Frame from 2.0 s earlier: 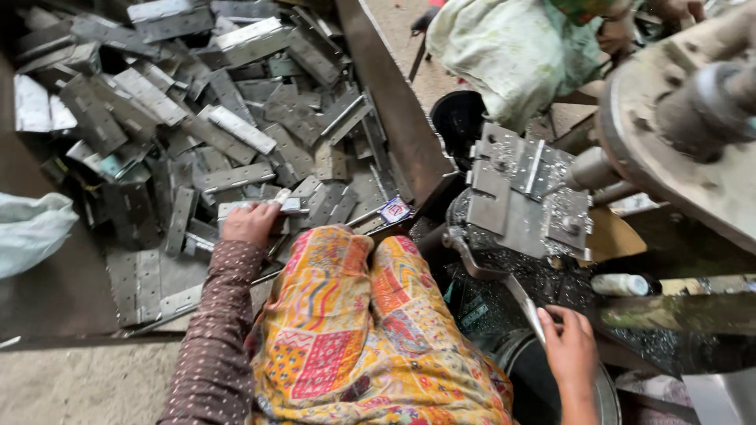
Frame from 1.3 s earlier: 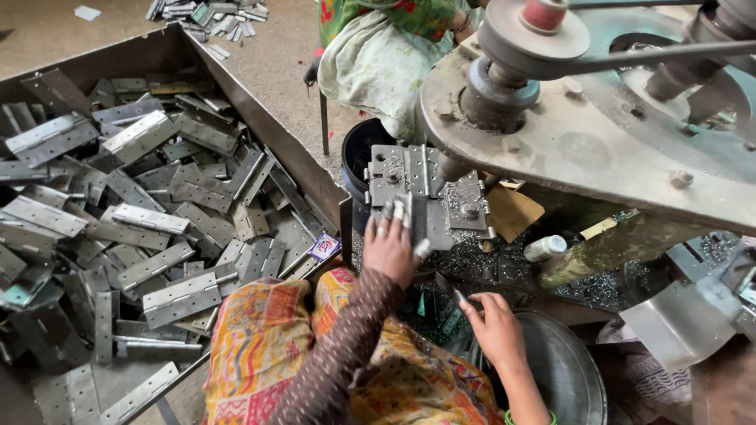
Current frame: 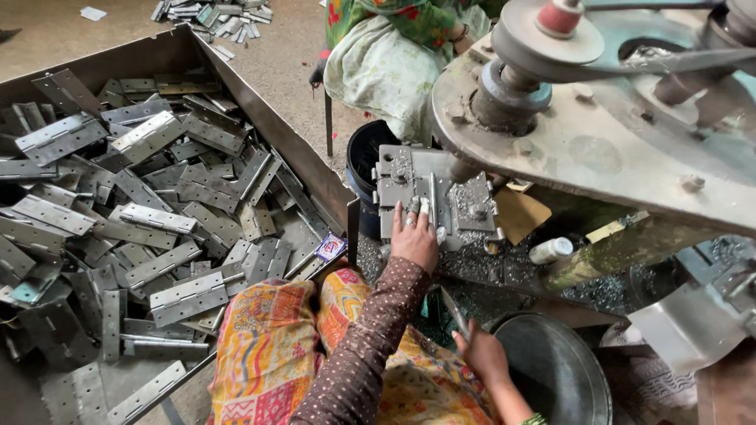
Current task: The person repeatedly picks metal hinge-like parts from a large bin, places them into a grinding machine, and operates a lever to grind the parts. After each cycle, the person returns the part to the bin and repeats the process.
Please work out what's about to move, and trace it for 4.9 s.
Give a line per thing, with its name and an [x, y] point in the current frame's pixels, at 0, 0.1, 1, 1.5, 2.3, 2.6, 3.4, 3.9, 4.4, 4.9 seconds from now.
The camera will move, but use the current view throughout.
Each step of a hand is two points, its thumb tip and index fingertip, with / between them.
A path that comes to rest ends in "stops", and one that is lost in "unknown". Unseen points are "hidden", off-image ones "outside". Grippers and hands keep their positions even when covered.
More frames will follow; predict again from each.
metal machine lever: [456, 313] [456, 311] [456, 314] [465, 303] [466, 305] [467, 307] [454, 314] [464, 297] [464, 299] [459, 309]
steel hinge with holes: [432, 198] [432, 198] [428, 176] [429, 212] [404, 205] [403, 199] [431, 211] [432, 199] [434, 195] [432, 192]
left hand: [428, 237]/[423, 231] [428, 240]/[424, 233] [425, 214]/[423, 215] [430, 257]/[428, 250] [430, 228]/[430, 217] [402, 215]/[391, 196] [439, 250]/[426, 232] [431, 236]/[425, 228] [428, 237]/[424, 234] [427, 233]/[429, 226]
right hand: [454, 335]/[468, 326] [454, 334]/[469, 324] [454, 335]/[471, 338] [479, 300]/[489, 295] [484, 298]/[492, 293] [486, 301]/[490, 297] [451, 327]/[472, 321] [460, 323]/[477, 320] [459, 324]/[480, 320] [457, 330]/[475, 328]

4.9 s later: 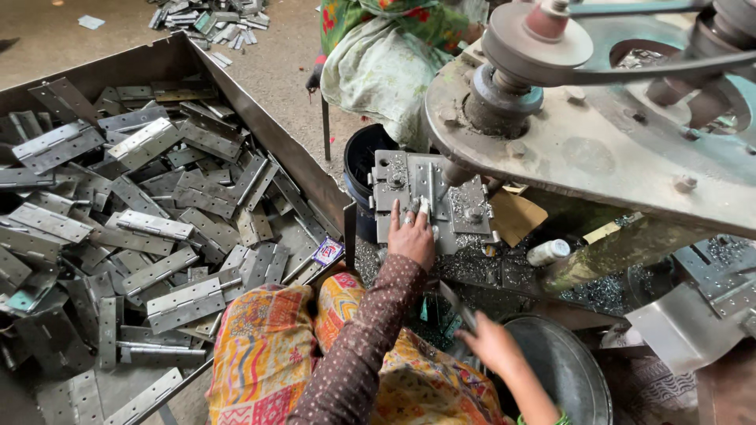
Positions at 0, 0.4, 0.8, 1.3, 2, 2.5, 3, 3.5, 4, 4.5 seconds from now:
metal machine lever: [458, 307] [451, 316] [469, 298] [469, 296] [458, 298] [454, 304] [446, 311] [453, 299] [454, 291] [444, 315]
steel hinge with holes: [429, 189] [424, 176] [420, 181] [420, 181] [420, 181] [420, 181] [415, 163] [418, 165] [418, 155] [415, 152]
steel hinge with holes: [187, 305] [187, 305] [187, 305] [187, 305] [198, 282] [423, 225] [420, 213] [420, 214] [423, 206] [419, 202]
left hand: [424, 231]/[427, 223] [425, 224]/[421, 221] [318, 248]/[315, 233] [187, 310]/[144, 302] [217, 280]/[224, 258] [438, 263]/[439, 248] [419, 245]/[413, 226] [421, 248]/[415, 235] [421, 240]/[418, 234] [417, 234]/[413, 231]
right hand: [456, 328]/[474, 325] [452, 339]/[464, 345] [484, 302]/[495, 294] [478, 290]/[492, 289] [473, 306]/[481, 298] [463, 310]/[469, 301] [447, 327]/[461, 324] [455, 322]/[473, 316] [451, 316]/[475, 310] [444, 336]/[459, 334]

